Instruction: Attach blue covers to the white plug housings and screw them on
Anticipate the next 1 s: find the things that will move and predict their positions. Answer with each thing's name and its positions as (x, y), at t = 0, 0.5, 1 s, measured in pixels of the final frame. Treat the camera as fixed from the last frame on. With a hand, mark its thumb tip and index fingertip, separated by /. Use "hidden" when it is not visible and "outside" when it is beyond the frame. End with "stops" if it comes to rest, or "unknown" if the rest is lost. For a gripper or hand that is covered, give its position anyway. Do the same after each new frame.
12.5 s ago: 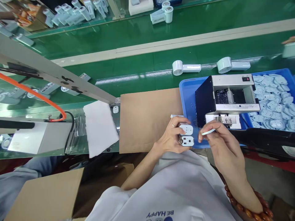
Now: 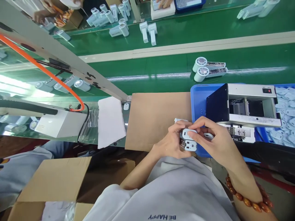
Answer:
pair of white plug housings: (187, 139) (188, 133) (190, 133)
light blue cover: (189, 134) (187, 127) (192, 129)
light blue cover: (208, 136) (218, 135) hidden
left hand: (195, 152)/(187, 130) (196, 144)/(186, 132) (203, 152)/(190, 132)
right hand: (186, 130)/(189, 134) (207, 133)/(215, 123) unknown

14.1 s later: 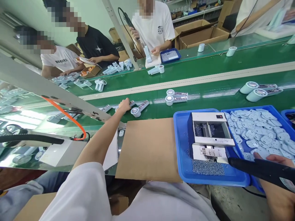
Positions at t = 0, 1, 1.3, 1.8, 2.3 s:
pair of white plug housings: (136, 107) (157, 139) (170, 158) (169, 158) (174, 160)
light blue cover: hidden (195, 170) (174, 154) (170, 153) (175, 155)
light blue cover: hidden (211, 177) (203, 169) (191, 157) (190, 165)

